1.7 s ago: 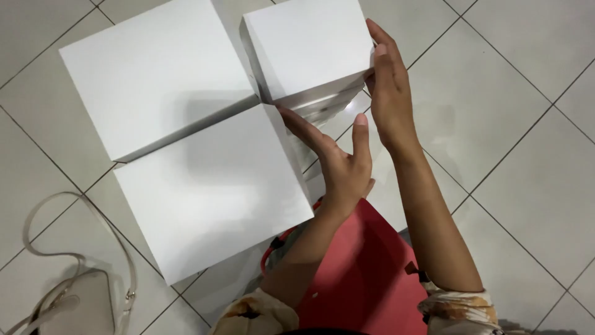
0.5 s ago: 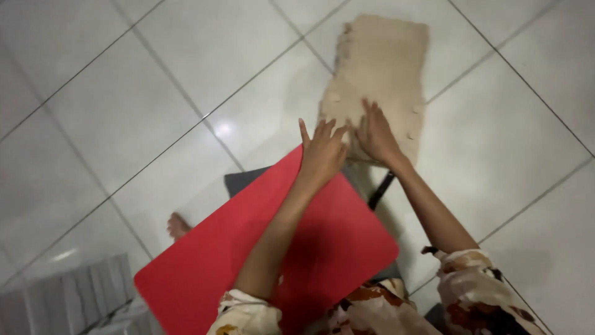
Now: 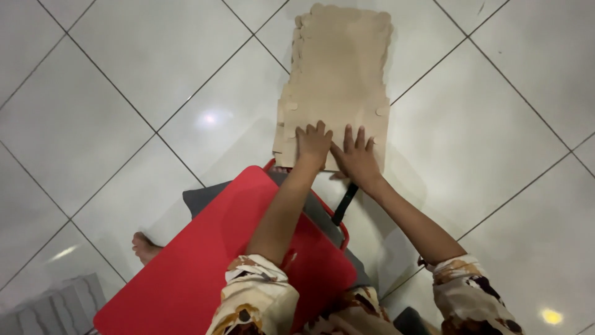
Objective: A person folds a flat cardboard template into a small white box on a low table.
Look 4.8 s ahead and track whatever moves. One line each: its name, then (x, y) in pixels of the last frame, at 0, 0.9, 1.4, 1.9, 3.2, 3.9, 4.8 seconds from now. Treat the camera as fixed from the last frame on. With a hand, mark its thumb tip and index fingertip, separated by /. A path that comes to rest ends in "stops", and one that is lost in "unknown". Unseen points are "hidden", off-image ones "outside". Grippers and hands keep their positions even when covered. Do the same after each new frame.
white and brown cardboard box template: (335, 88) (426, 97) (453, 170) (335, 217) (320, 214) (310, 221) (309, 213)
left hand: (315, 167)/(329, 133) (339, 195)/(359, 162) (346, 120)/(377, 116) (271, 211)/(264, 183) (263, 280)/(275, 250) (263, 220)/(234, 190) (278, 214)/(276, 185)
right hand: (332, 180)/(329, 143) (459, 130)/(455, 147) (468, 257)/(446, 241) (333, 300)/(321, 284) (350, 296)/(347, 272) (367, 218)/(401, 209) (342, 211)/(349, 188)

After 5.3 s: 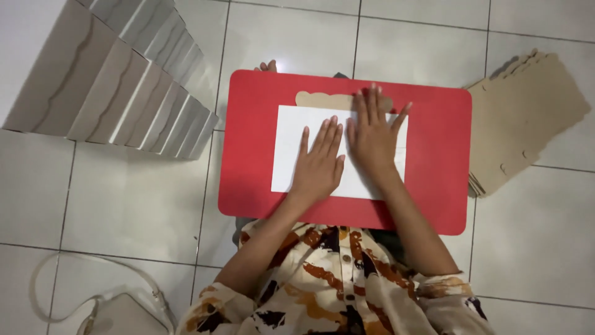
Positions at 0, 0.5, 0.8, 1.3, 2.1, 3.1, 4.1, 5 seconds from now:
white and brown cardboard box template: (340, 147) (341, 148) (340, 154) (339, 157) (350, 154) (340, 170) (333, 162) (332, 158)
left hand: (344, 157)/(342, 126) (336, 126)/(336, 89) (339, 122)/(350, 111) (347, 146)/(346, 114) (345, 110)/(350, 107) (398, 188)/(389, 169) (390, 177)/(390, 174) (384, 180)/(381, 174)
right hand: (347, 119)/(358, 91) (364, 120)/(377, 91) (366, 127)/(367, 115) (349, 143)/(360, 119) (469, 131)/(455, 102) (421, 167)/(415, 168) (393, 174)/(403, 178) (388, 171)/(396, 177)

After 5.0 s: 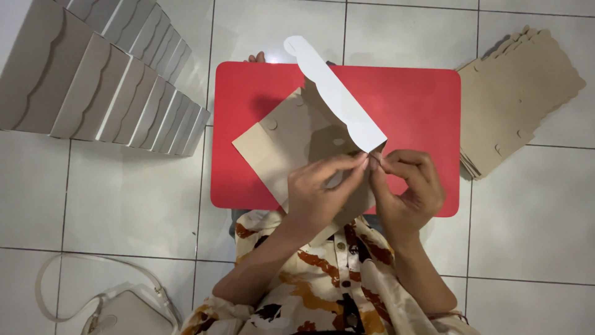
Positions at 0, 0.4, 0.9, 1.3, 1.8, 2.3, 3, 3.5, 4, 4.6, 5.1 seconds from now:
white and brown cardboard box template: (316, 144) (317, 144) (316, 139) (314, 138) (310, 135) (316, 127) (312, 124) (278, 146) (279, 137) (292, 140) (299, 140)
left hand: (368, 164)/(365, 158) (369, 161)/(367, 154) (367, 164)/(367, 156) (360, 159)/(357, 154) (356, 165)/(357, 147) (329, 181)/(330, 146) (293, 200)/(297, 182) (327, 174)/(315, 166) (296, 171)/(320, 151) (322, 152)/(324, 144) (313, 160)/(328, 142)
right hand: (373, 154)/(381, 161) (373, 155)/(380, 161) (375, 157)/(380, 164) (363, 160)/(367, 162) (363, 162)/(367, 163) (408, 127)/(425, 113) (369, 150)/(388, 129) (323, 184)/(345, 148) (367, 169)/(374, 152) (345, 166)/(350, 161) (346, 161)/(350, 160)

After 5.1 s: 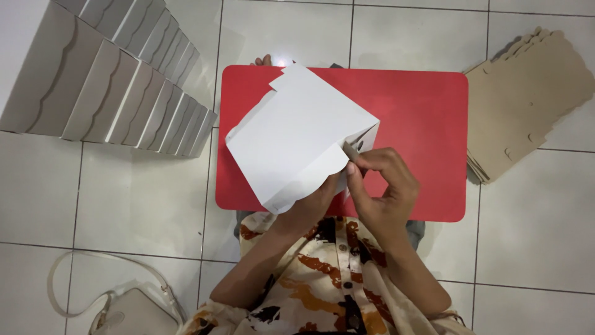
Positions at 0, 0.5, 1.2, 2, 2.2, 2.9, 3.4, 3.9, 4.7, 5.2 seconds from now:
white and brown cardboard box template: (302, 138) (299, 140) (320, 145) (309, 137) (309, 137) (312, 136) (311, 131) stops
left hand: (317, 159)/(331, 140) (347, 171)/(341, 144) (340, 184)/(340, 159) (341, 166)/(338, 144) (338, 152)/(338, 148) (338, 159)/(332, 141) (340, 154)/(341, 133) (341, 164)/(337, 142) (316, 128)/(320, 98) (328, 161)/(326, 164)
right hand: (349, 160)/(353, 158) (350, 155)/(348, 148) (346, 159)/(377, 127) (347, 160)/(358, 145) (359, 153)/(358, 148) (359, 149)/(357, 148) (350, 151)/(350, 149) (346, 160)/(345, 155) (344, 188)/(393, 151) (367, 173)/(394, 137)

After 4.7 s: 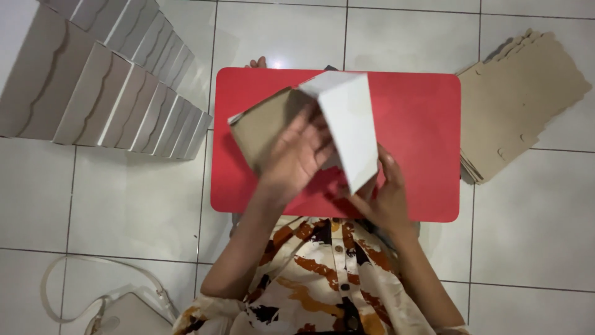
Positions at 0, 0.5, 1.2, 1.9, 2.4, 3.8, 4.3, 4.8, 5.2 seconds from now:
white and brown cardboard box template: (311, 130) (310, 132) (310, 133) (308, 133) (307, 139) (301, 138) stops
left hand: (311, 129)/(316, 99) (324, 162)/(322, 165) (329, 187)/(319, 186) (321, 177)/(321, 157) (335, 175)/(338, 167) (332, 168)/(328, 159) (326, 168)/(322, 163) (328, 168)/(318, 166) (328, 173)/(326, 168)
right hand: (340, 189)/(388, 152) (363, 174)/(389, 138) (367, 170)/(375, 140) (367, 183)/(375, 165) (347, 179)/(351, 182) (336, 170)/(347, 163) (342, 168)/(344, 166) (336, 170)/(337, 169) (330, 170)/(334, 165)

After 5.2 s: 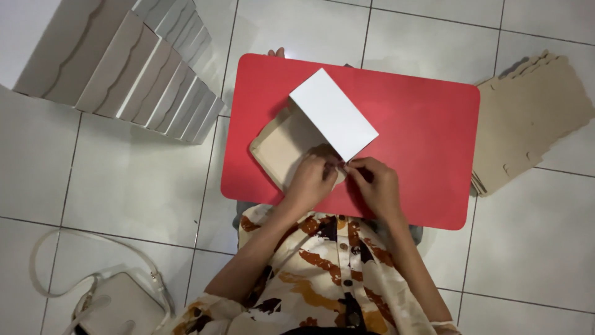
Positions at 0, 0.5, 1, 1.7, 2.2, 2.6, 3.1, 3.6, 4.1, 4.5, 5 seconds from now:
white and brown cardboard box template: (314, 133) (314, 137) (317, 139) (334, 139) (331, 146) (329, 146) (320, 159) (321, 161) (324, 160) (317, 155) (329, 160)
left hand: (341, 172)/(338, 167) (310, 209)/(310, 183) (319, 205)/(314, 202) (345, 205)/(349, 171) (347, 203)/(363, 176) (348, 204)/(366, 168) (339, 200)/(360, 162) (334, 201)/(307, 129) (339, 214)/(295, 116) (343, 209)/(316, 127) (329, 222)/(287, 120)
right hand: (343, 169)/(347, 165) (338, 183)/(346, 176) (328, 202)/(327, 197) (355, 185)/(360, 188) (363, 181)/(362, 181) (363, 184)/(382, 161) (356, 196)/(359, 170) (349, 195)/(370, 183) (363, 204)/(387, 157) (337, 196)/(349, 154) (344, 229)/(353, 159)

